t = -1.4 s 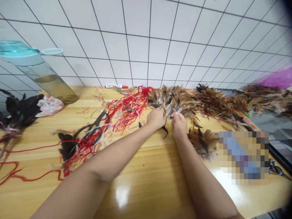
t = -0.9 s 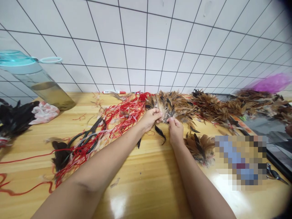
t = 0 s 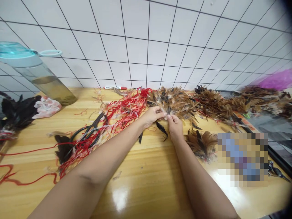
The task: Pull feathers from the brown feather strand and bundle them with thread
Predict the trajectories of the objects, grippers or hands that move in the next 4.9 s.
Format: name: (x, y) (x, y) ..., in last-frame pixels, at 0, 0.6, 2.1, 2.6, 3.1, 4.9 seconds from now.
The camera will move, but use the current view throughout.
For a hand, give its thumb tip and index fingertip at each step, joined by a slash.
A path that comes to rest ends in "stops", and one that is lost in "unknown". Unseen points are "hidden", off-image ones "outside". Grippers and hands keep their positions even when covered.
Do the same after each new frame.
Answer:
left hand: (169, 115)/(165, 114) (159, 117)/(160, 116) (166, 111)/(164, 110) (162, 116)/(159, 116) (162, 114)/(163, 115) (162, 111)/(161, 111)
right hand: (168, 115)/(166, 118) (175, 111)/(172, 117) (172, 113)/(169, 118) unknown

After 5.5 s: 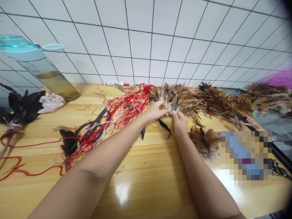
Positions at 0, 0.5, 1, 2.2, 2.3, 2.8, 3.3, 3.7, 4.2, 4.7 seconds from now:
left hand: (168, 112)/(167, 110) (168, 114)/(170, 113) (174, 112)/(170, 112) (166, 111)/(167, 111) (166, 110)/(168, 110) (166, 108)/(168, 109) (167, 109)/(168, 111) (162, 101)/(163, 100) (161, 127)/(157, 124) (162, 111)/(161, 110)

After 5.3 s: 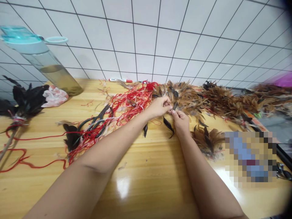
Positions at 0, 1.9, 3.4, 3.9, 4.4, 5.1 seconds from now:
small bunch of brown and black feathers: (174, 101) (181, 102) (175, 101) (174, 101) (174, 101) (168, 101)
curved black feather: (168, 125) (168, 125) hidden (174, 104) (175, 100) (168, 98)
left hand: (172, 107)/(171, 106) (174, 111)/(173, 110) (170, 107)/(171, 109) (171, 107)/(174, 106) (175, 110)/(173, 111) (176, 112)/(172, 113)
right hand: (172, 110)/(169, 112) (179, 107)/(177, 113) (174, 110)/(172, 114) (172, 111)/(172, 115) (174, 110)/(174, 115) (171, 112)/(170, 117)

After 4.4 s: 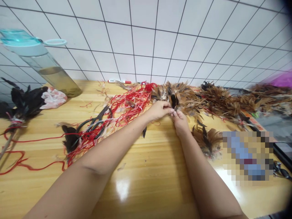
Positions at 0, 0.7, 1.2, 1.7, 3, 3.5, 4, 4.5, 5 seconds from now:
small bunch of brown and black feathers: (172, 102) (167, 101) (168, 102) hidden (160, 108) (166, 106) (165, 106) (163, 106) (155, 112)
curved black feather: (174, 101) (167, 99) (168, 99) hidden (164, 108) (171, 106) (171, 107) (169, 109) (161, 115)
short pale pink thread: hidden hidden hidden hidden hidden hidden (135, 115) (126, 94) (145, 119)
left hand: (174, 111)/(171, 112) (174, 112)/(171, 113) (175, 113)/(171, 113) (158, 122)/(160, 118) (132, 103)/(134, 104) (125, 113)/(129, 113) (132, 115)/(133, 117) (127, 102)/(126, 104) (139, 122)/(139, 125)

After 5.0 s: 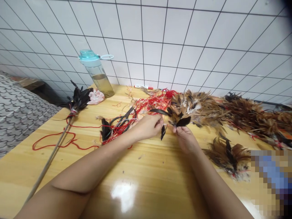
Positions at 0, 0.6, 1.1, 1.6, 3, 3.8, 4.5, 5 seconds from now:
small bunch of brown and black feathers: (177, 118) (168, 122) (161, 136) (162, 129) (169, 120) (163, 134) (171, 117) (173, 117)
short pale pink thread: (166, 123) (174, 126) (167, 131) hidden (173, 128) stops
left hand: (161, 125)/(160, 128) (169, 131)/(170, 131) (168, 127)/(165, 130) unknown
right hand: (177, 126)/(176, 132) (176, 126)/(174, 131) (170, 134)/(164, 136) (171, 129)/(170, 138) (175, 124)/(175, 131) (167, 134)/(164, 138) (175, 123)/(173, 130) (172, 126)/(175, 131)

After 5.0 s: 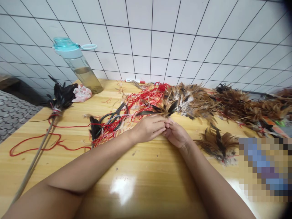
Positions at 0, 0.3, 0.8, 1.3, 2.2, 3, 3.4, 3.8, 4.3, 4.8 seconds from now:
small bunch of brown and black feathers: (165, 111) (164, 110) (168, 112) (171, 114) (170, 113) (167, 114) (168, 116) stops
short pale pink thread: (166, 121) (166, 121) (166, 122) (168, 122) (165, 124) (164, 127) (163, 129) (162, 131) (163, 131) (161, 132)
left hand: (165, 129)/(167, 130) (165, 121)/(164, 123) (166, 122)/(165, 122) (163, 127)/(165, 124) (166, 122)/(164, 122) (164, 127)/(168, 124) (162, 131)/(166, 127) (157, 134)/(167, 132) (159, 132)/(167, 131) (157, 130)/(167, 131)
right hand: (165, 119)/(168, 125) (162, 122)/(166, 128) (167, 123)/(165, 132) (164, 129)/(163, 131) (168, 123)/(165, 133) (172, 121)/(170, 135) (172, 124)/(167, 137) (176, 117)/(162, 136) (174, 122)/(166, 138) (167, 133)/(168, 139)

